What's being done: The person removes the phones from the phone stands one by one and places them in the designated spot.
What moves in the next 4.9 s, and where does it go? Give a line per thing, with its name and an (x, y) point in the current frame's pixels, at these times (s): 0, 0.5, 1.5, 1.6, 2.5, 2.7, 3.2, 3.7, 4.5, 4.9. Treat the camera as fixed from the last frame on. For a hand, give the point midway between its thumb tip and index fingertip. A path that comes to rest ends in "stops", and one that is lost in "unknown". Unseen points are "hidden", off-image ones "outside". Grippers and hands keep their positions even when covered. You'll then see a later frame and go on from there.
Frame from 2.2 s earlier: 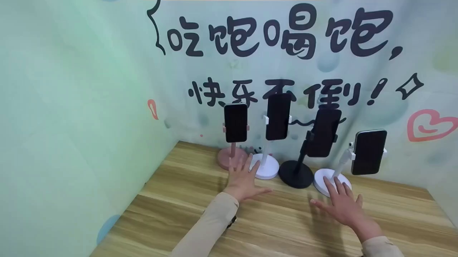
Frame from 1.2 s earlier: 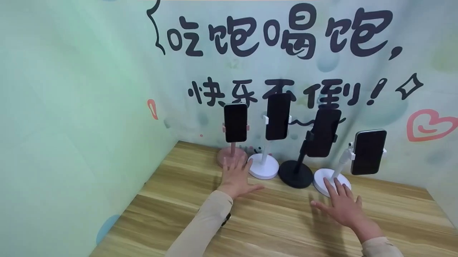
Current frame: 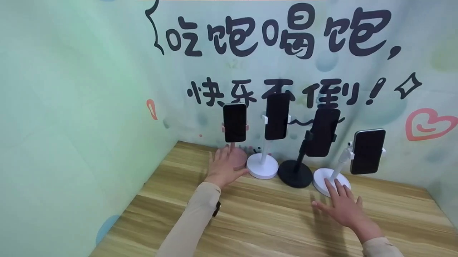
black-screen phone with light green edge: (235, 123) (235, 123) (235, 123) (235, 123) (235, 123) (235, 123) (235, 123) (235, 123) (240, 127) (244, 127)
left hand: (240, 152) (234, 148) (230, 145) (230, 147) (229, 141) (229, 141) (230, 139) (232, 137) (231, 138) (229, 141)

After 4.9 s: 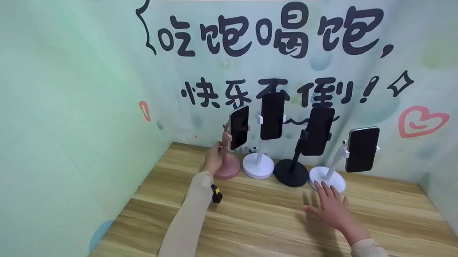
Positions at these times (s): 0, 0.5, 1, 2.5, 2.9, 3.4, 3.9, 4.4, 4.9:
black-screen phone with light green edge: (239, 128) (243, 131) (245, 134) stops
left hand: (225, 142) (227, 146) (228, 149) (222, 143) (222, 141) (225, 139) (232, 139) (237, 140) (237, 141)
right hand: (307, 189) (306, 189) (305, 188) (300, 188) (298, 186) (297, 184) (293, 181) (285, 178) (278, 175)

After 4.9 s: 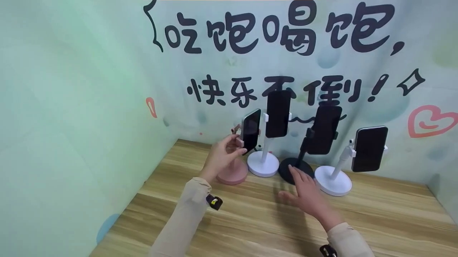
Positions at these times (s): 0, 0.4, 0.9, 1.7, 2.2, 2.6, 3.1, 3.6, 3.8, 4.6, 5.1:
right hand: (282, 174) (277, 171) (272, 167) (258, 151) (253, 142) (248, 137) stops

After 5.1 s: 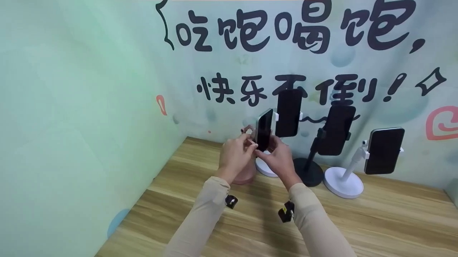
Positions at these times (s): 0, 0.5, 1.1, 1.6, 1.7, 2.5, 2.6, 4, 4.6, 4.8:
black-screen phone with light green edge: (264, 131) (265, 131) (264, 136) (269, 138) (270, 138) (281, 143) (283, 144) (294, 156) (297, 160) (299, 162)
left hand: (253, 138) (253, 136) (250, 137) (248, 138) (248, 139) (247, 139) (247, 139) (235, 147) (241, 146) (242, 148)
right hand: (258, 138) (259, 138) (260, 143) (264, 145) (265, 145) (277, 149) (278, 150) (290, 162) (294, 166) (297, 168)

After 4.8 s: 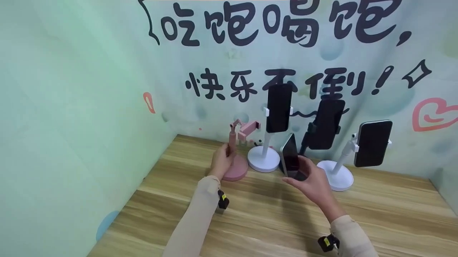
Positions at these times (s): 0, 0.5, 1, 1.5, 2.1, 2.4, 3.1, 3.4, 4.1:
black-screen phone with light green edge: (290, 157) (296, 161) (307, 171) (319, 179) (334, 188) (343, 192) (358, 199) (361, 201) (370, 204)
right hand: (288, 163) (296, 168) (309, 178) (320, 187) (336, 197) (346, 201) (362, 210) (366, 211) (376, 218)

